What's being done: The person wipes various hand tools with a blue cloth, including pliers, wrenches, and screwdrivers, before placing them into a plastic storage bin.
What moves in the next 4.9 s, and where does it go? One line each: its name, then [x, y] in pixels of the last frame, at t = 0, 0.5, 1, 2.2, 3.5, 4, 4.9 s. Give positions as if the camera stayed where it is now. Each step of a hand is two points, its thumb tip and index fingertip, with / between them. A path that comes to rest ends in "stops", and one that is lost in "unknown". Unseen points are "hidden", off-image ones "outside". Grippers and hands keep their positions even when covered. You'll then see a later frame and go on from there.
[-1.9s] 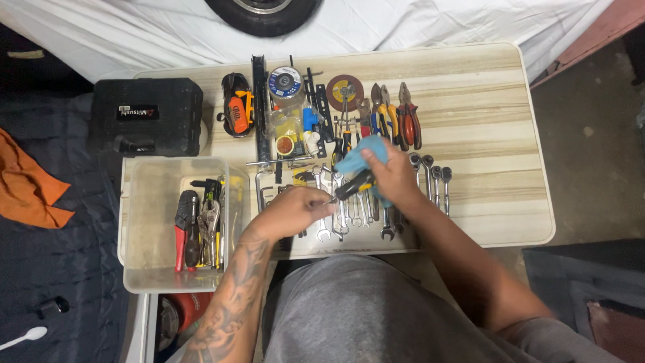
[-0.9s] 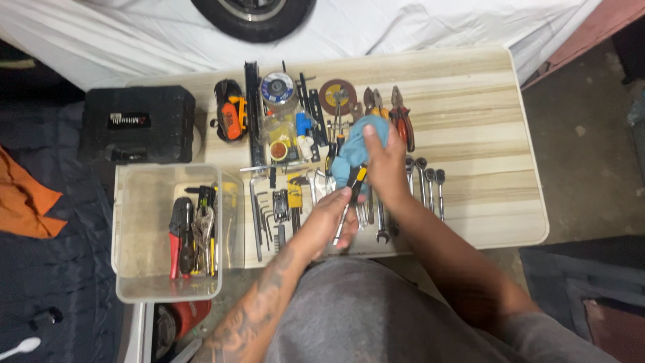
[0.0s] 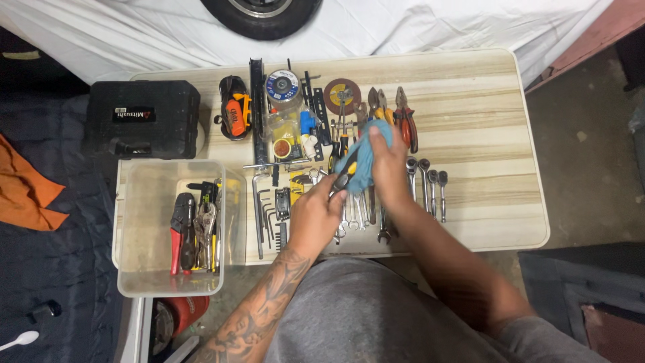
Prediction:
blue cloth: [365, 156] [351, 160] [346, 161] [360, 171] [328, 194] [331, 189] [331, 189]
black and yellow nut driver: [343, 178] [338, 183] [334, 184] [349, 192] [275, 204] [161, 243] hidden
left hand: [344, 192]/[336, 176] [335, 197]/[334, 180] [335, 192]/[333, 176] [344, 201]/[347, 199] [262, 217]/[266, 218] [130, 209]/[149, 211] [188, 226]/[192, 226]
right hand: [373, 129]/[370, 126] [344, 153]/[356, 131] [341, 162]/[346, 147] [382, 129]/[365, 136] [317, 193]/[330, 168] [180, 255]/[188, 238] [182, 238]/[190, 230]

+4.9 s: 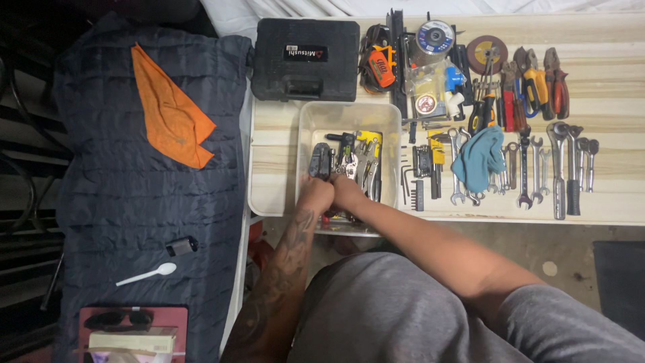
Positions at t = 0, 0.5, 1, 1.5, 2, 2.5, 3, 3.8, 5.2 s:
blue cloth: [480, 159] [480, 159] [480, 159] [486, 151] [548, 151] [567, 146] [574, 112] [537, 122] [506, 167]
black and orange screwdriver: [487, 109] [487, 109] [487, 109] [487, 109] [494, 106] [488, 114] [532, 145] [505, 169] [495, 165]
left hand: [324, 185]/[322, 187] [332, 182]/[328, 186] [413, 159]/[413, 155] [488, 149]/[482, 144] [519, 118]/[499, 111] [508, 128]/[497, 123] [551, 144]/[544, 141] [531, 157]/[524, 165] [499, 147]/[484, 158]
right hand: [324, 196]/[327, 189] [332, 190]/[331, 185] [430, 159]/[429, 155] [489, 160]/[494, 143] [570, 149]/[565, 142] [592, 140]/[577, 137] [593, 110]/[580, 102] [575, 86]/[565, 89] [527, 149]/[514, 139]

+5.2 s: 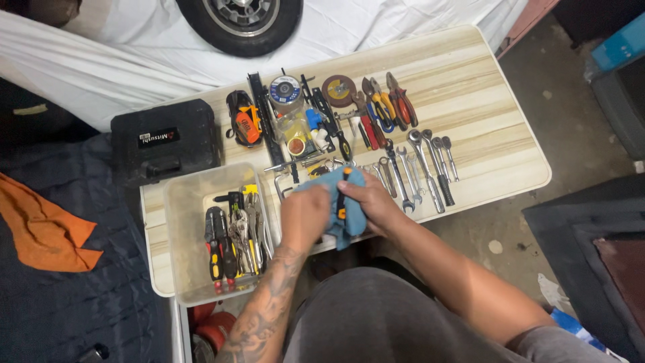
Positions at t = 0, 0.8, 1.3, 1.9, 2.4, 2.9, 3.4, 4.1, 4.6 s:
blue cloth: [338, 202] [354, 222] [348, 160] [368, 184] [351, 183] [360, 147] [376, 161] [382, 149] [364, 166]
black and orange screwdriver: [343, 197] [329, 206] [342, 196] [358, 184] [350, 200] [365, 185] [380, 171] [371, 170] [377, 182]
left hand: [326, 185]/[324, 196] [328, 209]/[321, 206] [337, 197]/[341, 210] [342, 210]/[348, 220] [345, 209]/[350, 220] [355, 197]/[365, 202] [372, 197]/[378, 207] [364, 193]/[369, 197] [371, 199]/[371, 202]
right hand: [341, 184]/[336, 175] [337, 214]/[344, 206] [342, 183]/[342, 166] [385, 132]/[370, 150] [368, 147]/[364, 174] [347, 174]/[353, 157] [402, 121]/[384, 135] [394, 133]/[390, 129] [366, 149]/[367, 150]

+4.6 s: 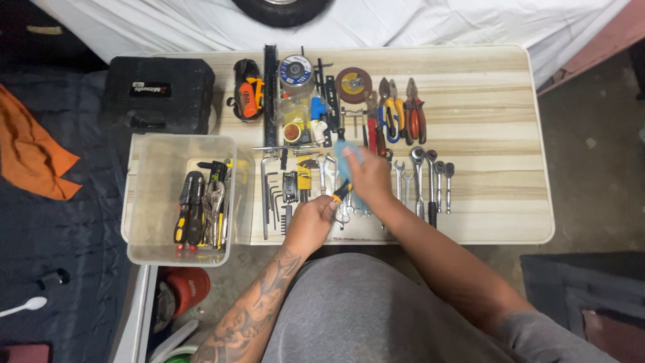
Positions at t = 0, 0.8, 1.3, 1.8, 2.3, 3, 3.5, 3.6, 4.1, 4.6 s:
blue cloth: [348, 166] [334, 181] [360, 162] [340, 180] stops
black and orange screwdriver: [344, 189] [336, 147] [349, 174] [337, 178] [285, 195] [192, 214] [180, 207] [175, 207] [175, 212] [175, 221]
left hand: [335, 204]/[335, 206] [325, 188]/[332, 194] [334, 200]/[340, 209] [325, 206]/[333, 212] [251, 189]/[259, 190] [172, 202]/[177, 192] [186, 222]/[191, 217] [187, 225]/[192, 226] [185, 228]/[190, 230] [229, 184]/[232, 181]
right hand: [344, 151]/[348, 153] [339, 169]/[332, 167] [382, 128]/[360, 130] [349, 168]/[354, 150] [291, 203]/[289, 186] [185, 212]/[198, 215] [192, 219]/[195, 217] [187, 220]/[187, 216] [182, 220]/[179, 212] [242, 173]/[244, 166]

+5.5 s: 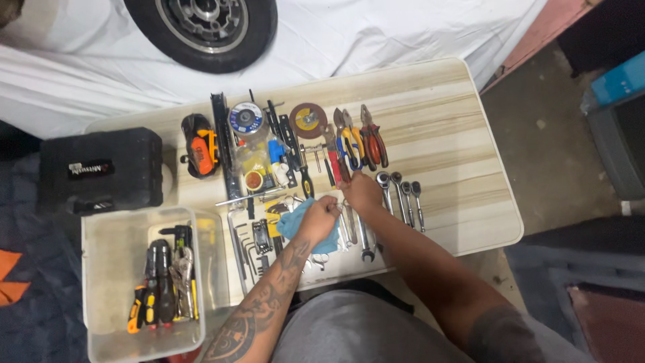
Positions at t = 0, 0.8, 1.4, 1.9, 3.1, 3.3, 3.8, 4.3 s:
blue cloth: [305, 224] [319, 219] [292, 219] [327, 203] [331, 205] [313, 227] [332, 194] [322, 194]
reddish-brown handled nut driver: [344, 169] [292, 195] [306, 211] [310, 245] [285, 211] [297, 200] [319, 224] [317, 219]
left hand: [338, 210]/[336, 203] [296, 211]/[300, 208] [310, 233]/[313, 215] [305, 231]/[316, 255] [283, 215]/[298, 212] [291, 211]/[299, 194] [309, 239]/[307, 239] [317, 228]/[319, 238]
right hand: [341, 183]/[355, 183] [327, 226]/[327, 214] [294, 206]/[288, 201] [316, 184]/[316, 194] [335, 181]/[318, 191] [299, 217]/[295, 200] [316, 183]/[322, 183] [303, 190]/[317, 187]

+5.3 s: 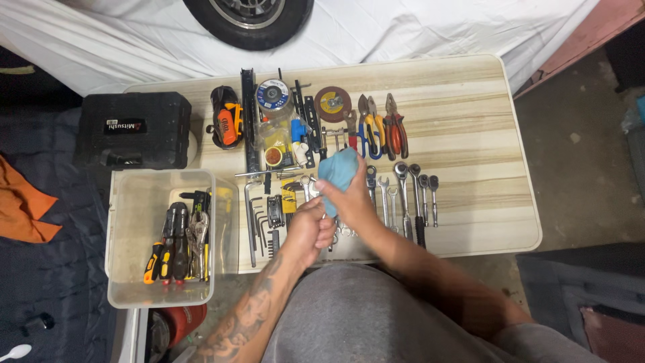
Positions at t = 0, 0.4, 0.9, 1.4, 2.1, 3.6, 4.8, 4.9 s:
blue cloth: [339, 173] [342, 171] [359, 170] [366, 171] [362, 179] [342, 187] [337, 191] [338, 192]
reddish-brown handled nut driver: [329, 207] [337, 165] [341, 196] [345, 186] [340, 191] [343, 171] [348, 168] [348, 167]
left hand: [325, 205]/[333, 207] [326, 191]/[334, 197] [335, 199]/[343, 209] [331, 199]/[334, 215] [327, 199]/[327, 219] [332, 206]/[329, 208] stops
right hand: [323, 178]/[345, 153] [326, 174]/[336, 159] [350, 156]/[348, 167] [371, 135]/[360, 151] [351, 160]/[355, 167] [336, 171]/[338, 172] [327, 178]/[322, 183] [331, 177]/[318, 184]

